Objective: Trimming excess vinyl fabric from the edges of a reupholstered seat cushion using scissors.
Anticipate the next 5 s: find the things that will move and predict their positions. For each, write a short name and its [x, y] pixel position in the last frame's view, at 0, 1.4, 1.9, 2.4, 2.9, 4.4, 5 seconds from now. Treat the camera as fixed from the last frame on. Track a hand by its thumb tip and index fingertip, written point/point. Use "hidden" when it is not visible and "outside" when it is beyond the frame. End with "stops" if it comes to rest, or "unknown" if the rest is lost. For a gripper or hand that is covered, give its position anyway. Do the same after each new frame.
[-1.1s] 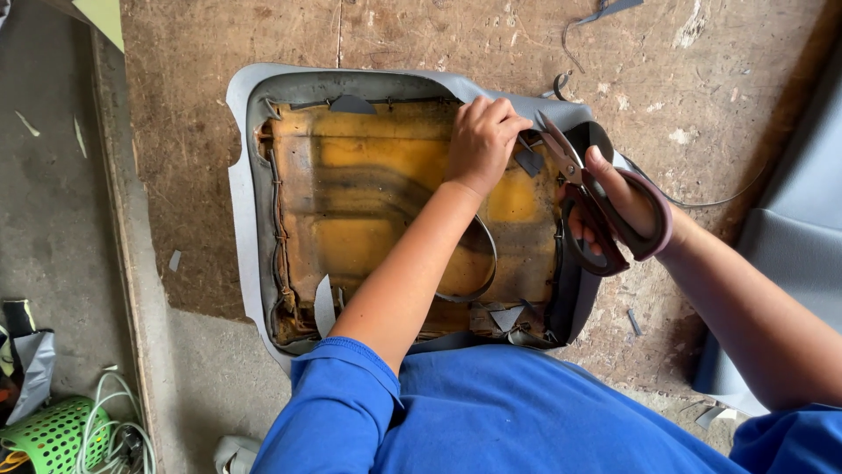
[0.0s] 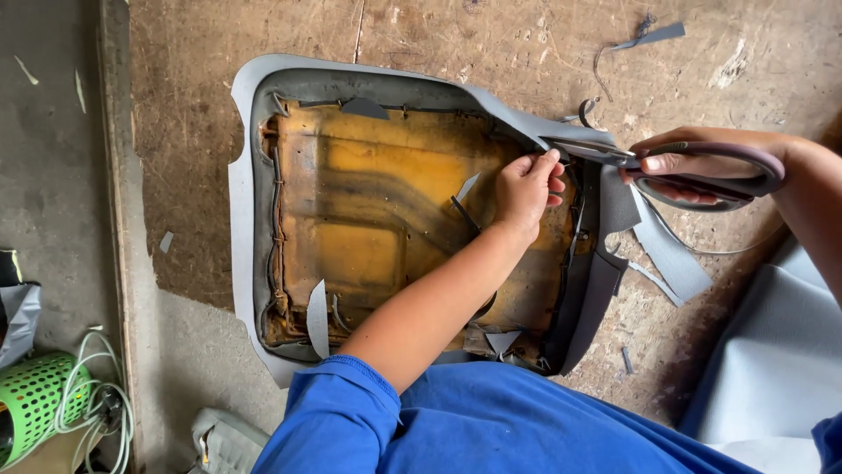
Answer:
large maroon-handled scissors: [658, 167] [698, 91] [590, 139] [636, 171] [648, 181] [597, 239] [660, 314]
left hand: [555, 152]/[560, 168] [543, 168]/[538, 192] [523, 142]/[521, 146] [516, 149]/[526, 143] [533, 107]/[527, 131] [231, 259]/[224, 252] [280, 341]/[280, 318]
right hand: [639, 168]/[628, 194] [664, 130]/[647, 117] [574, 160]/[594, 129] [609, 194]/[609, 168] [638, 178]/[614, 200] [572, 239]/[608, 214] [578, 334]/[596, 333]

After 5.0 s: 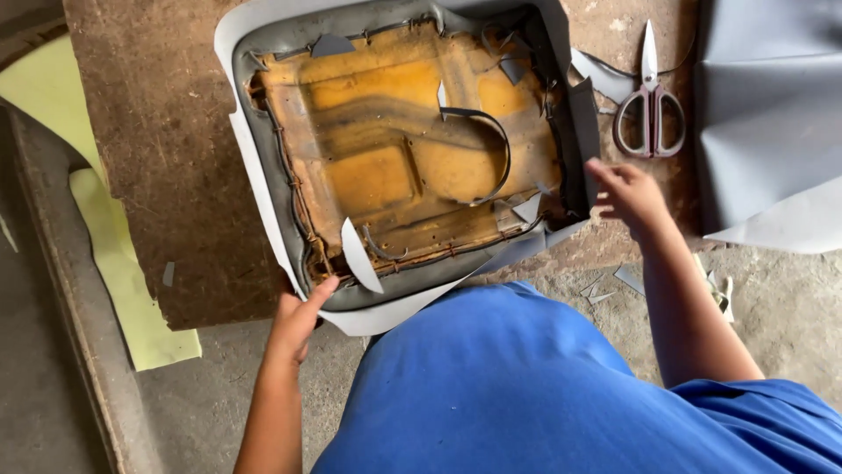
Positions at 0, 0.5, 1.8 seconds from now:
gray vinyl seat cushion with orange base: [408, 151] [417, 143] [349, 119]
left hand: [331, 279]/[320, 274] [295, 282]/[301, 278] [124, 225]/[117, 186]
right hand: [588, 165]/[602, 172] [597, 196]/[600, 196] unknown

